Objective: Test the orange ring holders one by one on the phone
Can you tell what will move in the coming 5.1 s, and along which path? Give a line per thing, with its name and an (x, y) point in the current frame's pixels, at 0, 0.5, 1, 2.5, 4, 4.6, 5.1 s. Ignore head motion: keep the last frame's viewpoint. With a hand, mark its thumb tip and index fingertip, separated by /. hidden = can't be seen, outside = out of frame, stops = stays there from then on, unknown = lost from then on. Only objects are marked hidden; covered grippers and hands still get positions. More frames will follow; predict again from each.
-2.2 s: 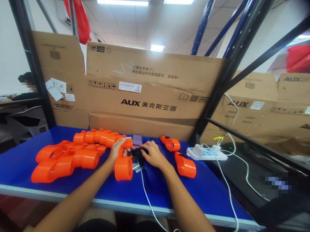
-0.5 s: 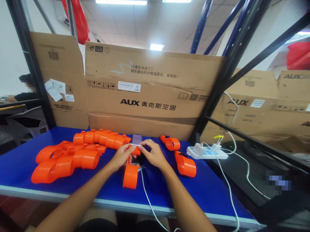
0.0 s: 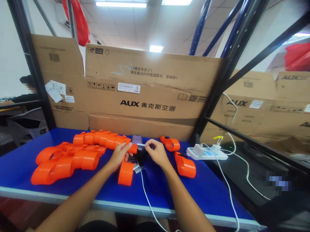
orange ring holder: (126, 169) (125, 166) (123, 163) (99, 159) (97, 162) stops
orange ring holder: (185, 166) (185, 166) (185, 166) (186, 166) (139, 169) stops
right hand: (146, 145)/(146, 147) (140, 162)/(138, 161) (131, 166)/(127, 155) (189, 161)/(188, 163) (147, 153)/(146, 156) (146, 153)/(150, 158) (146, 152)/(151, 158)

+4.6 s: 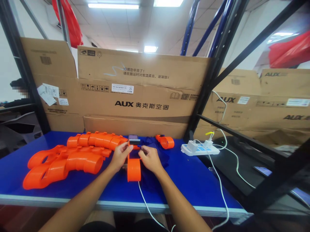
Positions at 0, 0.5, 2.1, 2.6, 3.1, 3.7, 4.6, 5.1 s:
orange ring holder: (134, 166) (135, 166) (121, 160) (122, 162) (123, 165) (126, 167) (131, 173) (131, 174)
left hand: (133, 146)/(135, 142) (133, 146)/(134, 143) (123, 138)/(131, 145) unknown
right hand: (141, 151)/(145, 156) (141, 151)/(145, 156) (147, 154)/(146, 156) (137, 165)/(139, 160) (142, 155)/(143, 157) (146, 147)/(145, 150) (141, 155)/(143, 154) (141, 155)/(141, 153)

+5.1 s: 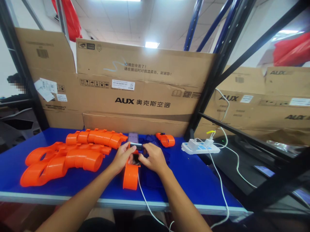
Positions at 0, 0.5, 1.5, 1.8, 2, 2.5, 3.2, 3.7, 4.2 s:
orange ring holder: (131, 172) (130, 165) (132, 169) (133, 168) (132, 170) stops
left hand: (136, 146)/(136, 148) (130, 139)/(134, 148) (134, 144)/(136, 150) (134, 144)/(134, 149) (134, 143)/(134, 148) (135, 145)/(135, 149) stops
right hand: (141, 153)/(142, 152) (142, 150)/(138, 140) (141, 151)/(136, 144) (141, 152)/(136, 143) (139, 152)/(138, 142) (139, 153)/(137, 144) (163, 132)/(161, 135) (161, 133)/(159, 134) (160, 133)/(155, 132)

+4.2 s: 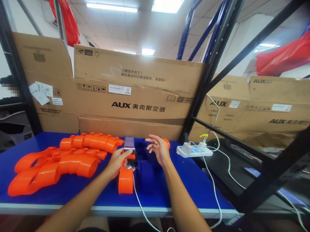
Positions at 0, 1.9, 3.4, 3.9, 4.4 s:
orange ring holder: (126, 176) (116, 167) (124, 172) (114, 163) (121, 162)
left hand: (132, 149)/(132, 152) (116, 139)/(118, 148) (130, 148)/(129, 147) (115, 137)/(116, 145) (118, 140)/(118, 143)
right hand: (155, 136)/(150, 135) (129, 159)/(130, 160) (139, 148)/(139, 150) (135, 161)/(135, 160) (137, 154)/(133, 146)

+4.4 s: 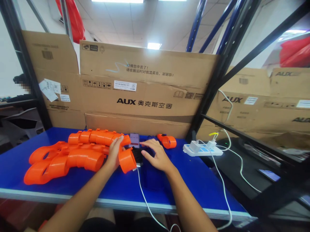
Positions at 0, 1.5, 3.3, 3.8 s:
orange ring holder: (127, 159) (183, 167) stops
orange ring holder: (168, 141) (168, 141) (132, 152) (135, 160)
left hand: (124, 137)/(123, 140) (134, 144)/(136, 145) unknown
right hand: (143, 151)/(139, 143) (172, 133)/(176, 130) (140, 141)/(140, 142) (143, 147)/(143, 148)

